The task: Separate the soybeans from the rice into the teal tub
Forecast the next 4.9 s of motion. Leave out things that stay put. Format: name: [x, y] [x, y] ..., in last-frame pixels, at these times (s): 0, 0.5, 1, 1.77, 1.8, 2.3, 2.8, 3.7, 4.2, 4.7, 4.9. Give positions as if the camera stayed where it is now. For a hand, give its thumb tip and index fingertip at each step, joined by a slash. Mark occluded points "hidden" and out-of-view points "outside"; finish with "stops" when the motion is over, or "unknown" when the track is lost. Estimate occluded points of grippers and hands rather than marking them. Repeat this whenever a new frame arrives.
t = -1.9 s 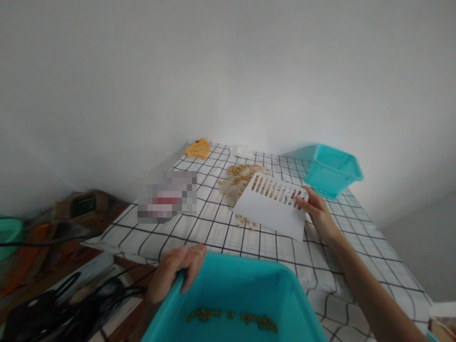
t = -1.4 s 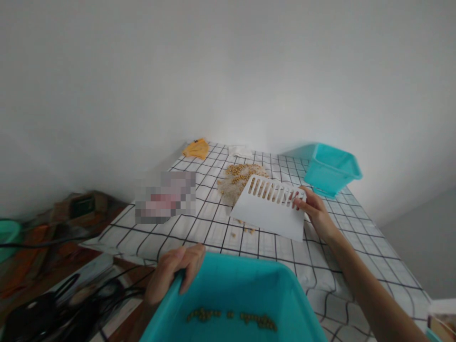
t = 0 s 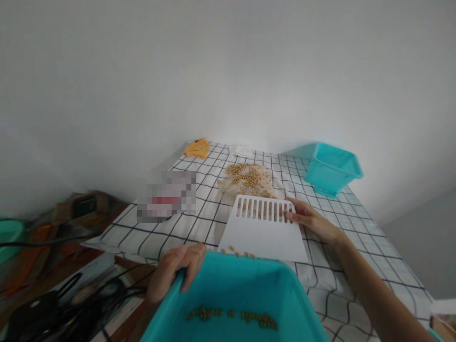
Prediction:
white slotted plastic scraper: [263, 228] [278, 194] [286, 192] [294, 189] [294, 188] [287, 191] [285, 192] [282, 197] stops
teal plastic tub: [235, 302] [235, 302] [236, 303] [241, 295] [241, 295] [240, 293] [237, 295] [239, 292] [240, 295] [237, 290] [239, 288]
left hand: [186, 243]/[178, 294] [187, 243]/[179, 293] [186, 239]/[182, 291] [188, 232]/[187, 282] [188, 233]/[187, 283] [189, 238]/[183, 291] [189, 237]/[179, 289] [190, 240]/[178, 292] [189, 240]/[179, 293] [188, 241]/[179, 292] [192, 238]/[178, 291]
right hand: [285, 215]/[283, 215] [300, 192]/[298, 192] [308, 188]/[312, 194] [311, 187]/[312, 187] [311, 187]/[312, 188] [308, 188]/[308, 191] [307, 187]/[306, 190] [304, 190]/[305, 193] stops

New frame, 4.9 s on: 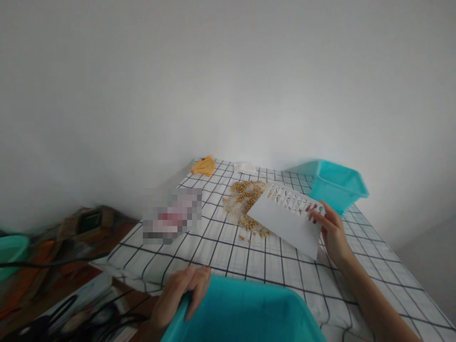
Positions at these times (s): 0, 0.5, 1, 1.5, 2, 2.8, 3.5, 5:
white slotted plastic scraper: [287, 218] [288, 220] [285, 223] [283, 226] [283, 226] [282, 229] [279, 232] [275, 223]
teal plastic tub: [244, 318] [244, 319] [242, 321] [243, 324] [243, 324] [243, 325] stops
right hand: [309, 209]/[311, 212] [309, 210]/[311, 214] [307, 213]/[308, 216] [305, 215]/[308, 221] [305, 215]/[308, 221] [302, 216]/[308, 226] [301, 218]/[305, 225] [298, 215]/[298, 216]

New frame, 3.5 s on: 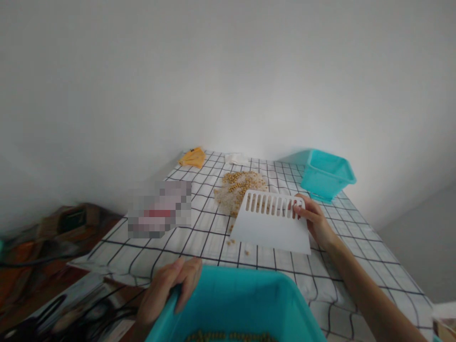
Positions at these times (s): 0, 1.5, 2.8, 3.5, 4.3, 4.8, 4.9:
white slotted plastic scraper: [271, 221] [268, 213] [265, 219] [260, 234] [267, 213] [263, 232] [263, 220]
right hand: [292, 206]/[296, 213] [290, 204]/[290, 205] [287, 208]/[287, 211] [282, 221]/[284, 222] [292, 205]/[293, 209] [285, 217]/[283, 218] [286, 212]/[284, 212]

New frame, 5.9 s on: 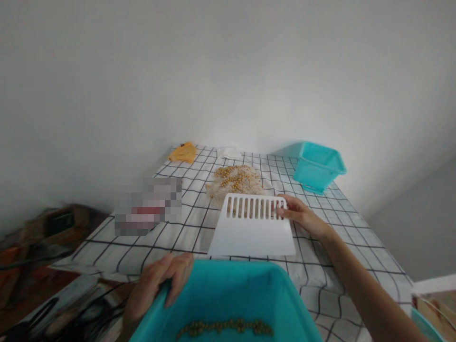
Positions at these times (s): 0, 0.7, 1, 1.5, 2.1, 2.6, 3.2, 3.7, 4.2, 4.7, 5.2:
white slotted plastic scraper: [253, 225] [261, 204] [259, 230] [265, 200] [290, 186] [292, 184] [282, 185] [275, 183] [284, 178] [289, 185] [280, 185]
teal plastic tub: [227, 306] [258, 311] [259, 311] [249, 310] [226, 303] [225, 297] [225, 291] stops
left hand: [174, 252]/[166, 312] [206, 248]/[195, 302] [203, 248]/[194, 305] [196, 243]/[186, 300] [179, 238]/[167, 291] stops
right hand: [276, 212]/[275, 210] [285, 198]/[286, 198] [281, 221]/[281, 216] [291, 195]/[290, 196] [314, 179]/[311, 191] [306, 182]/[307, 183] [296, 185]/[299, 187] [293, 185]/[293, 185] [303, 182]/[301, 181] [302, 184]/[304, 189] [295, 184]/[297, 187]

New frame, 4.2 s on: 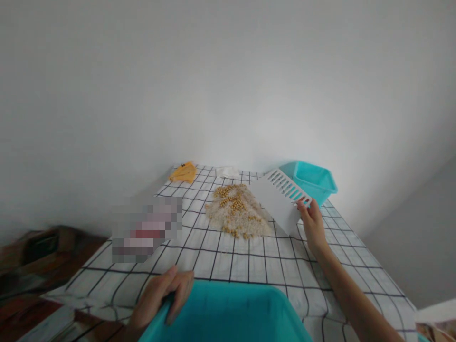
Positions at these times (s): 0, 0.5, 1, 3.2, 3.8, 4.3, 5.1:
white slotted plastic scraper: [281, 199] [286, 206] [278, 206] [273, 207] [332, 245] [330, 266] [315, 235]
teal plastic tub: [228, 323] [227, 324] [227, 325] hidden outside outside outside
right hand: [299, 203]/[297, 202] [298, 205]/[301, 210] [292, 206]/[294, 208] [296, 206]/[293, 203] [365, 246]/[362, 249] [370, 265]/[361, 265] [341, 238]/[341, 240]

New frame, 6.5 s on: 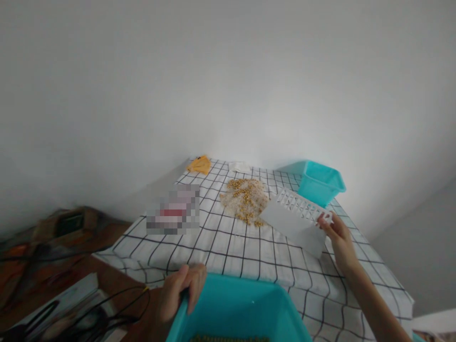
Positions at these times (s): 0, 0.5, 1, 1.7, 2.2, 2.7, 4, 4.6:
white slotted plastic scraper: [297, 221] [295, 224] [292, 226] [299, 223] [296, 226] [292, 229] [275, 235] [293, 215]
left hand: [187, 265]/[190, 320] [190, 258]/[189, 313] [194, 261]/[197, 316] [193, 260]/[195, 313] [193, 259]/[192, 313] [191, 259]/[187, 312] [185, 260]/[183, 318] [176, 257]/[174, 312]
right hand: [319, 218]/[317, 219] [318, 221]/[317, 225] [317, 223]/[317, 228] [325, 221]/[325, 227] [322, 223]/[323, 231] [318, 224]/[319, 230] [299, 225]/[298, 230] [315, 213]/[312, 214]

